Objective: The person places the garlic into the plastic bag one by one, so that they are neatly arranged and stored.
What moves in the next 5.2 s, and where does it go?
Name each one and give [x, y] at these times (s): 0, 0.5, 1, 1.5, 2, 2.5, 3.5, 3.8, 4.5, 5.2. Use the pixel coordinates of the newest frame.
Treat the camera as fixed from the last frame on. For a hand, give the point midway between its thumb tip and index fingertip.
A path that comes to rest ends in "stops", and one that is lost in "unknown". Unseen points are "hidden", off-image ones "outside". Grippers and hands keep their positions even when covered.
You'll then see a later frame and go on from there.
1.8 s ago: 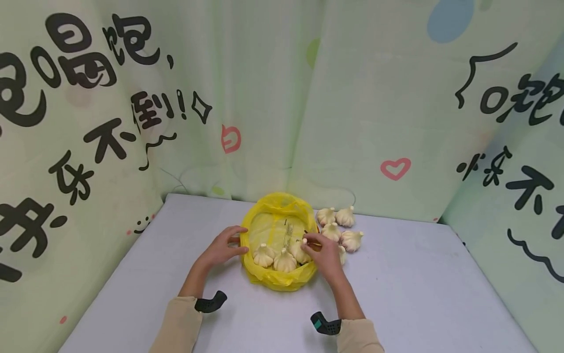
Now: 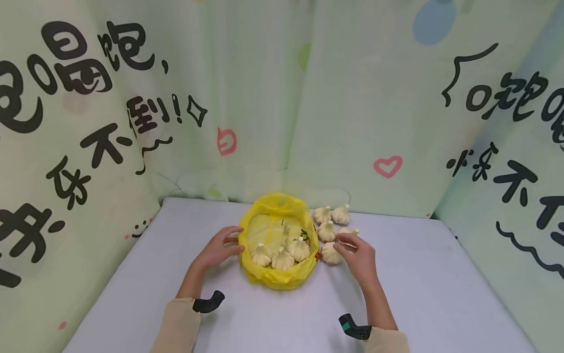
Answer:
white garlic bulb: [330, 254] [330, 254] [331, 253] [331, 250] [325, 235] [314, 225] [304, 225] [303, 224] [302, 225] [300, 228]
right hand: [342, 239] [341, 243] [341, 244] [342, 241] [336, 228] [324, 216] [313, 214] stops

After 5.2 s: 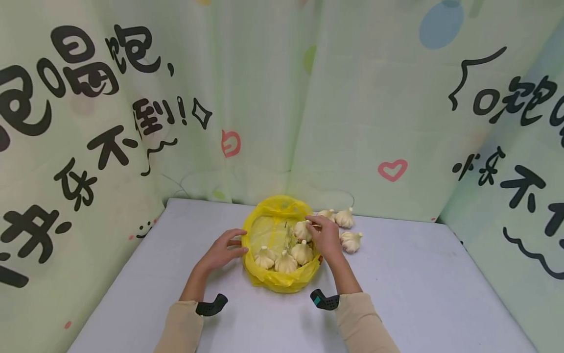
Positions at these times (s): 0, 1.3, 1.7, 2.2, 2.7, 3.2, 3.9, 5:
right hand: [313, 220] [310, 224] [316, 221] [327, 219] [342, 220] [355, 223] [363, 228] [363, 229]

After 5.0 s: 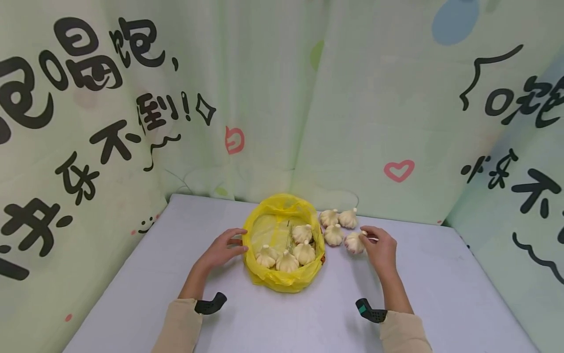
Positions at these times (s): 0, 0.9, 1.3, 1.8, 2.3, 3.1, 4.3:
purple-tinged garlic bulb: [355, 243] [346, 236] [337, 230] [326, 222] [320, 214] [303, 209] [289, 218]
right hand: [367, 231] [358, 223] [350, 216] [339, 209] [332, 201] [315, 197] [298, 206]

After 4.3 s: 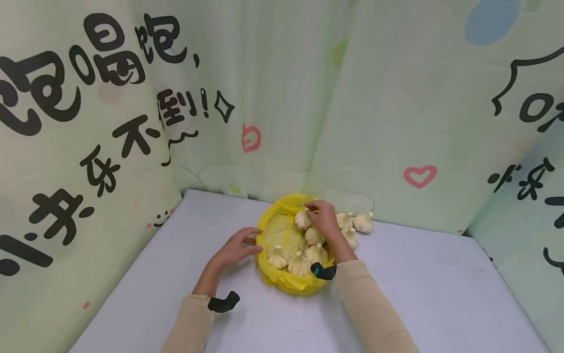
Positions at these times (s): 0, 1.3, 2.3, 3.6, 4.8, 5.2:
right hand: [312, 207] [332, 208] [346, 217] [356, 229] [358, 224] [356, 219]

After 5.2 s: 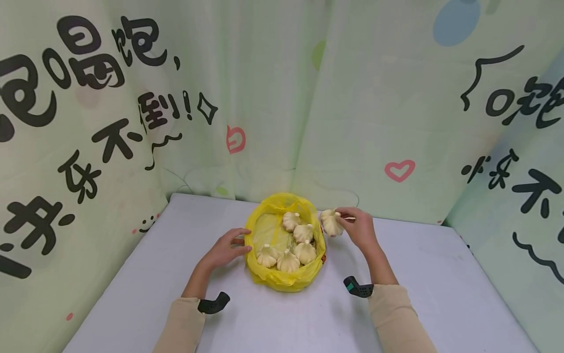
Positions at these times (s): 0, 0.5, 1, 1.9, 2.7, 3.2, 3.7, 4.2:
white garlic bulb: [332, 226] [327, 220] [318, 219] [300, 222] [284, 225] [273, 227] [267, 230] [264, 234]
right hand: [342, 214] [336, 209] [328, 208] [310, 209] [294, 212] [282, 214] [276, 218] [273, 224]

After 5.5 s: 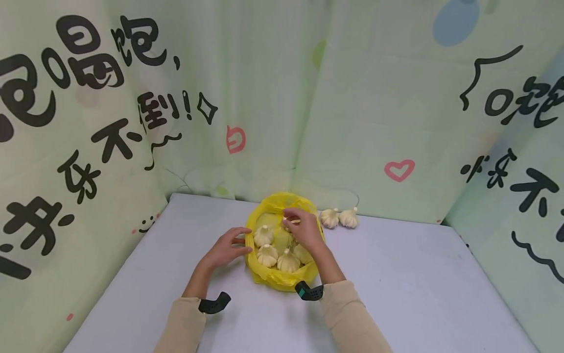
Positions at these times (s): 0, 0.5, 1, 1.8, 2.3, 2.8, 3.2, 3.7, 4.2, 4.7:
right hand: [290, 215] [302, 214] [316, 211] [336, 212] [342, 212] [342, 209] [341, 209] [337, 211] stops

